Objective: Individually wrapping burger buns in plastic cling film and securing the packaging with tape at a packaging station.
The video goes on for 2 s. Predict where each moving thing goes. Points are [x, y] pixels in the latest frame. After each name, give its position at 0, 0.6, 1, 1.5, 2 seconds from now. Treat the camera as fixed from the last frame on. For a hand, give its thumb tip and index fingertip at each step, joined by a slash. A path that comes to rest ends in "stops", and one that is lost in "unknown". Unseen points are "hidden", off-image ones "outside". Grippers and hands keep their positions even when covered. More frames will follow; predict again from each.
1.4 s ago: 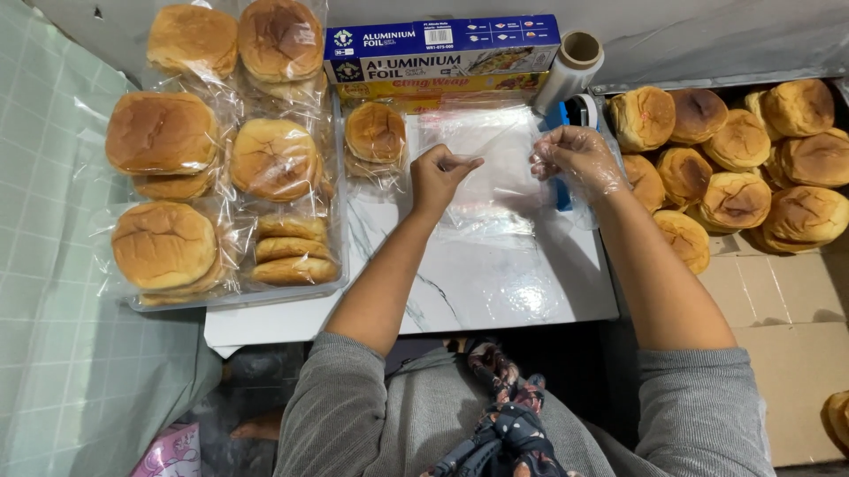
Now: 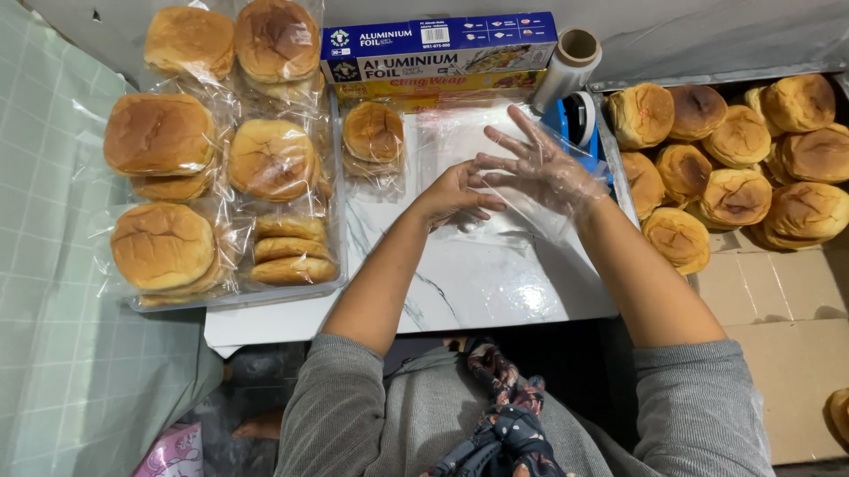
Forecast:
clear plastic bag: [541, 186] [543, 173] [540, 173] [513, 196] [510, 199]
left hand: [497, 203]/[502, 167] [500, 204]/[500, 161] [496, 194]/[488, 144] [479, 160]/[492, 141] [471, 152]/[487, 140]
right hand: [516, 169]/[510, 106] [522, 159]/[507, 114] [553, 140]/[543, 84] [502, 184]/[486, 132] [492, 195]/[472, 149]

